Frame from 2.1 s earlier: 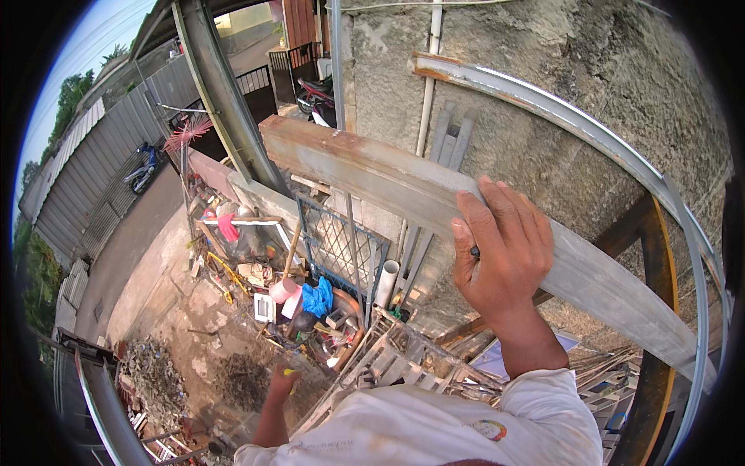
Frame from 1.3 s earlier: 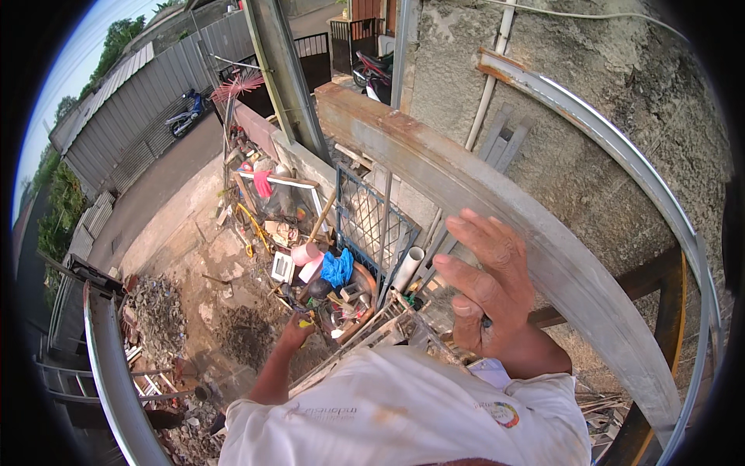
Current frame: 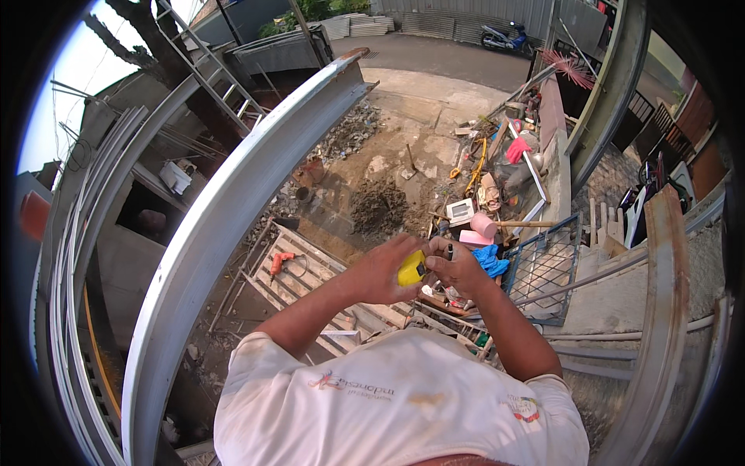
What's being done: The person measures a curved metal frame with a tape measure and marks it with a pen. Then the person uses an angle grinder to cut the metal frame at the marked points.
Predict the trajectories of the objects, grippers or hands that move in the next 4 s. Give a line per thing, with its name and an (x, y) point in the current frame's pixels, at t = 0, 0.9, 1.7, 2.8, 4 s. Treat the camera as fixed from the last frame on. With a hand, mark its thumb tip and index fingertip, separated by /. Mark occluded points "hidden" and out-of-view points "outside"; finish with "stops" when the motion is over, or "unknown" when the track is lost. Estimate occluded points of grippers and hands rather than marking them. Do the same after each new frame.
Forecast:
yellow tape measure: (411, 269) (259, 265) (226, 247) (240, 252) (238, 254)
dark marker pen: (449, 250) (402, 56) (419, 61) (319, 60) (318, 61)
left hand: (415, 288)/(422, 249) (269, 272)/(250, 212) (232, 263)/(215, 200) (239, 266)/(221, 204) (239, 275)/(220, 206)
right hand: (426, 260)/(427, 258) (375, 52)/(378, 62) (415, 36)/(393, 44) (313, 83)/(314, 80) (310, 83)/(311, 84)

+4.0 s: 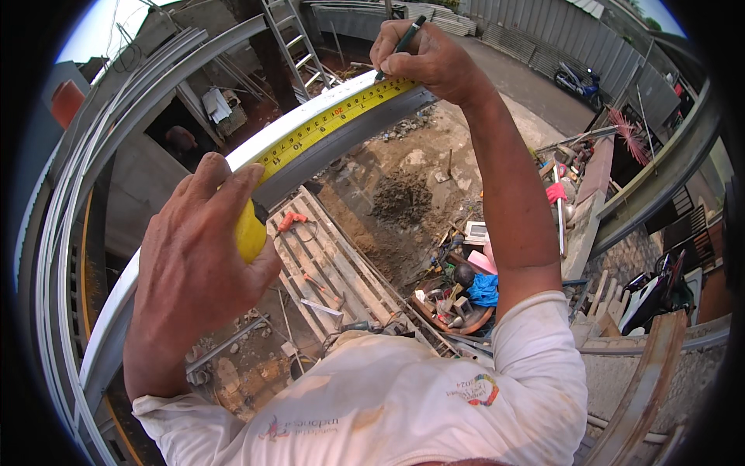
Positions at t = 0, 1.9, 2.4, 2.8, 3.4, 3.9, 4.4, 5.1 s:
yellow tape measure: (250, 231) (270, 254) (271, 254) (275, 253) (266, 251) (266, 251) (265, 253) (258, 248)
dark marker pen: (400, 48) (443, 128) (440, 123) (452, 126) (475, 137) (438, 118) (414, 110) (411, 110)
left hand: (245, 252)/(245, 172) (284, 271)/(278, 203) (283, 268)/(277, 204) (279, 265)/(279, 204) (273, 267)/(277, 203) (274, 271)/(274, 204) stops
right hand: (384, 68)/(385, 69) (422, 117)/(423, 130) (418, 114)/(418, 126) (435, 121)/(426, 127) (472, 124)/(459, 120) (407, 124)/(411, 114) (385, 123)/(393, 127) (386, 122)/(390, 128)

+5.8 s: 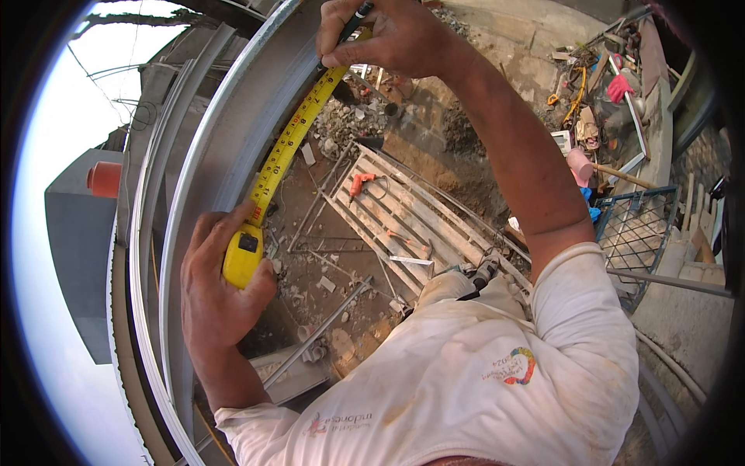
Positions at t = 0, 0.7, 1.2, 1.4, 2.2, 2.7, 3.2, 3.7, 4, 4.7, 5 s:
yellow tape measure: (242, 256) (239, 256) (239, 255) (238, 258) (241, 253) (243, 252) (245, 252) (248, 255) (278, 266) (335, 285) (338, 285)
dark marker pen: (348, 30) (346, 32) (458, 50) (384, 64) (383, 53) (383, 49) (386, 48) (424, 30) (367, 38) (364, 44) (366, 44)
left hand: (260, 272)/(246, 208) (260, 271)/(243, 207) (259, 272)/(243, 207) (258, 273)/(245, 209) (258, 268)/(242, 205) (259, 270)/(243, 205) (263, 269)/(244, 207) (266, 267)/(246, 207) (292, 279)/(279, 224) (345, 294)/(339, 277) (348, 294)/(341, 277)
right hand: (328, 62)/(334, 62) (324, 60)/(334, 61) (424, 38)/(420, 41) (341, 64)/(354, 77) (334, 58)/(346, 73) (335, 56)/(352, 74) (338, 60)/(341, 65) (398, 18)/(381, 36) (338, 62)/(342, 55) (339, 67)/(344, 62) (342, 71)/(347, 64)

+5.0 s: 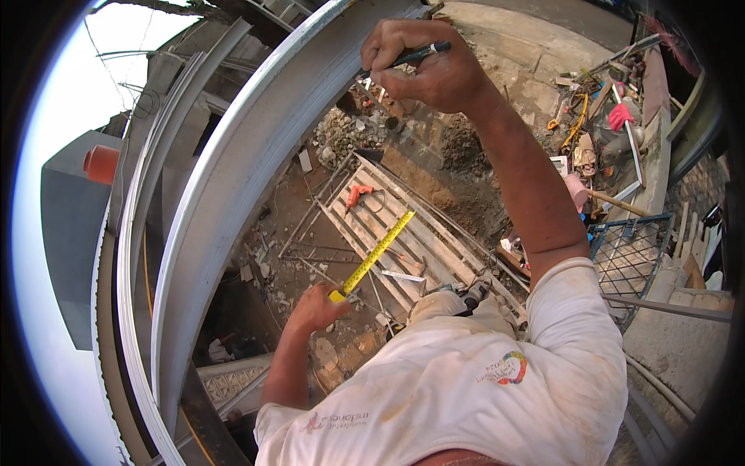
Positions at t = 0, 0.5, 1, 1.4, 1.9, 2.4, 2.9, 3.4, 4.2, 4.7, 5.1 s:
yellow tape measure: (336, 297) (339, 297) (343, 296) (348, 302) (369, 310) (372, 312) (374, 314) (371, 312) (386, 291) (481, 253) (482, 266)
dark marker pen: (404, 59) (404, 58) outside outside outside outside outside outside (533, 112) hidden hidden
left hand: (347, 308)/(339, 290) (349, 308)/(342, 292) (353, 307)/(346, 291) (357, 310)/(349, 302) (376, 318)/(361, 316) (379, 323)/(361, 300) (381, 323)/(359, 293) (379, 322)/(356, 291) (396, 299)/(370, 261) (487, 272)/(467, 211) (482, 298)/(472, 221)
right hand: (375, 83)/(382, 77) (375, 81)/(381, 76) (368, 18)/(376, 14) (336, 17)/(344, 13) (333, 20)/(343, 17) (341, 19)/(350, 17) (345, 22)/(351, 18) (349, 20)/(351, 17) (496, 106)/(487, 106) (483, 252)/(479, 248) (487, 263)/(481, 255)

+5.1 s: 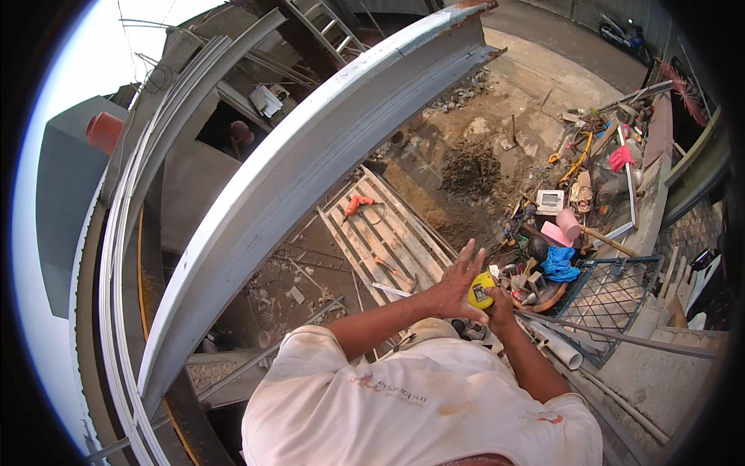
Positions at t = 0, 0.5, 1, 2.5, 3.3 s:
yellow tape measure: (482, 290) (496, 337) (502, 356) (493, 345) (481, 323)
left hand: (481, 320)/(478, 248) (428, 351)/(418, 323) (422, 360)/(418, 335) (406, 368)/(410, 337) (474, 322)/(462, 307)
right hand: (487, 287)/(480, 280) (497, 335)/(495, 339) (499, 357)/(511, 356) (489, 351)/(501, 351) (477, 332)/(485, 332)

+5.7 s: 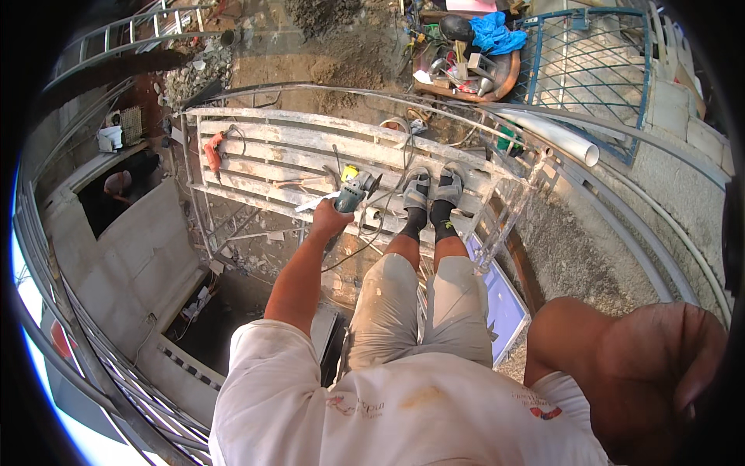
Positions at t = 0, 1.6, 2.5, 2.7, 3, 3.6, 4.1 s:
teal angle grinder: (353, 196) (323, 217) outside outside (533, 224) (292, 346) (46, 335)
left hand: (353, 216)/(341, 205) (320, 264)/(307, 230) outside/(69, 331) outside/(123, 401) (354, 465)/outside (290, 403)/(213, 450) (251, 420)/(163, 465)

